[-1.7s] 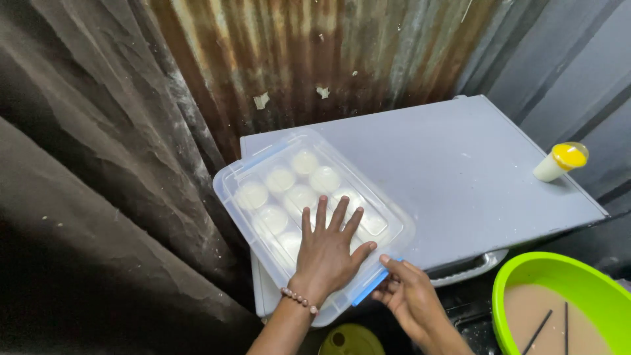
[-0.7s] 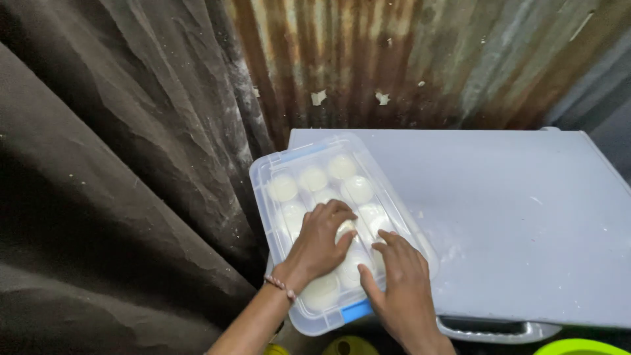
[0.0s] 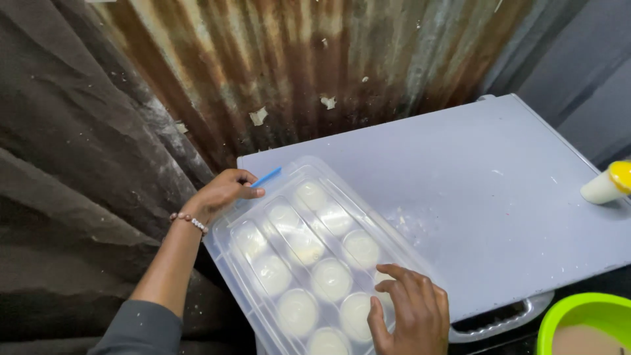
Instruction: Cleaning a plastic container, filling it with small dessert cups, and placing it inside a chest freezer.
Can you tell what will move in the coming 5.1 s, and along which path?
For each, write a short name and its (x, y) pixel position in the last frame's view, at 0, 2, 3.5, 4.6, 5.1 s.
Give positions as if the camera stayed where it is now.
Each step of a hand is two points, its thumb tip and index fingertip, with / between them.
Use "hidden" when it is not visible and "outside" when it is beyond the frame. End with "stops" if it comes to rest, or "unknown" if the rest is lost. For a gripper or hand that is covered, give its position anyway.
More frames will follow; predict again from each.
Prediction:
clear lidded plastic container with blue latches: (320, 266) (333, 274) (315, 287) outside outside
white dessert cup with yellow top: (608, 183) (546, 162) (310, 246) (505, 320) outside
left hand: (264, 192)/(258, 192) (226, 244)/(210, 231) (225, 243)/(207, 244) (406, 274)/(387, 297) outside
right hand: (375, 302)/(377, 292) (527, 176)/(543, 133) (417, 343)/(408, 338) outside outside

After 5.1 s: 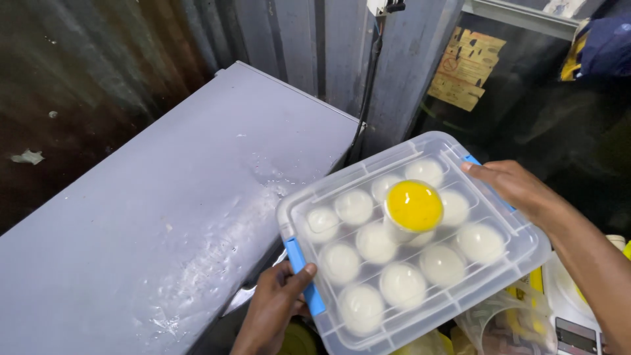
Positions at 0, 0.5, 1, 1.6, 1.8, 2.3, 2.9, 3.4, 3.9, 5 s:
clear lidded plastic container with blue latches: (406, 247) (416, 243) (413, 239) (415, 239) (423, 233) (425, 227) (414, 237) (412, 237) (426, 225) (416, 221)
white dessert cup with yellow top: (410, 211) (423, 211) (419, 205) (422, 202) (428, 197) (433, 192) (423, 201) (421, 201) (433, 191) (426, 193)
grey chest freezer lid: (173, 217) (173, 217) (173, 217) (173, 217) (173, 217) (173, 217) (173, 217) (173, 217) (173, 243) (168, 225)
left hand: (311, 265)/(309, 279) (338, 263)/(337, 274) (338, 259)/(337, 272) (311, 259)/(326, 270) (299, 264)/(314, 263) (306, 277)/(317, 270) (322, 280)/(329, 287) (320, 284)/(331, 284) (283, 294)/(273, 263) (260, 274)/(267, 263)
right hand: (461, 165)/(466, 188) (455, 163)/(478, 185) (451, 162)/(468, 185) (453, 162)/(462, 182) (454, 162)/(460, 182) (466, 168)/(470, 185) (467, 168)/(478, 183) (462, 168)/(473, 175) (474, 170)/(480, 177) (472, 167)/(481, 185)

